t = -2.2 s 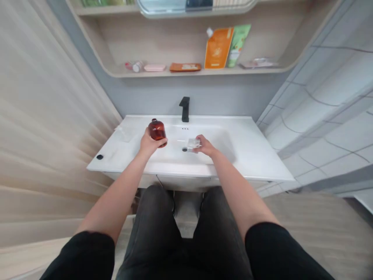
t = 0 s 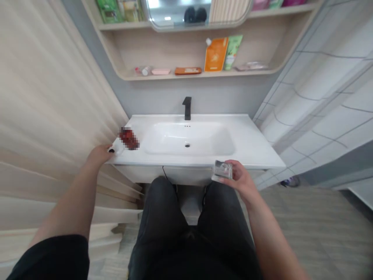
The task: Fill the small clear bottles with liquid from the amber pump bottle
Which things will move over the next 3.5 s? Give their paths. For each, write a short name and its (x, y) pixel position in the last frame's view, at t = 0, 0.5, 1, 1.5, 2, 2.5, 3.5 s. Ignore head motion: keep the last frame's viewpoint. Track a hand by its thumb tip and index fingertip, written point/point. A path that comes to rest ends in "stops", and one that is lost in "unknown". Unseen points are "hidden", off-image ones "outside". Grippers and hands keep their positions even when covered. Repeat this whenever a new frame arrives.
small clear square bottle: (222, 171) (220, 170) (221, 172) (212, 175) (203, 189) (201, 192) (200, 211)
white pump top with tube: hidden hidden hidden (155, 170) (190, 184) (200, 192) (200, 209)
right hand: (220, 179)/(226, 163) (218, 178)/(224, 163) (218, 180)/(225, 164) (209, 185)/(215, 167) (200, 202)/(204, 180) (196, 206)/(200, 182) (200, 230)/(200, 192)

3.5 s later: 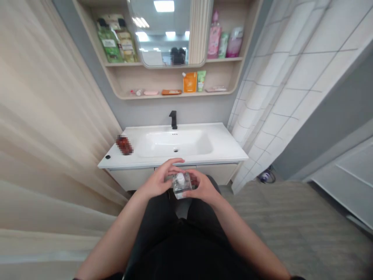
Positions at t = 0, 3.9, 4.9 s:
small clear square bottle: (182, 186) (226, 141) (226, 141)
white pump top with tube: (180, 179) (230, 135) (230, 135)
right hand: (182, 195)/(182, 173) (186, 149)/(190, 152) (178, 153)/(182, 149)

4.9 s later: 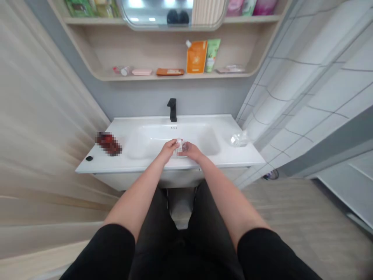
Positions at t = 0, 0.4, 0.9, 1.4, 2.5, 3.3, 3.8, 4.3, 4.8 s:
amber bottle: (109, 144) (109, 144) (109, 144) (109, 144) (109, 144) (109, 144) (109, 144) (109, 144) (123, 136)
white pump top with tube: (179, 142) (177, 143) (177, 142) (177, 142) (170, 136) (84, 169) (91, 161) (93, 160) (95, 159)
left hand: (181, 144)/(181, 142) (183, 147)/(179, 142) (183, 147)/(177, 142) (182, 147)/(176, 142) (173, 139)/(171, 136) (95, 165)/(90, 170) (102, 158)/(96, 164) unknown

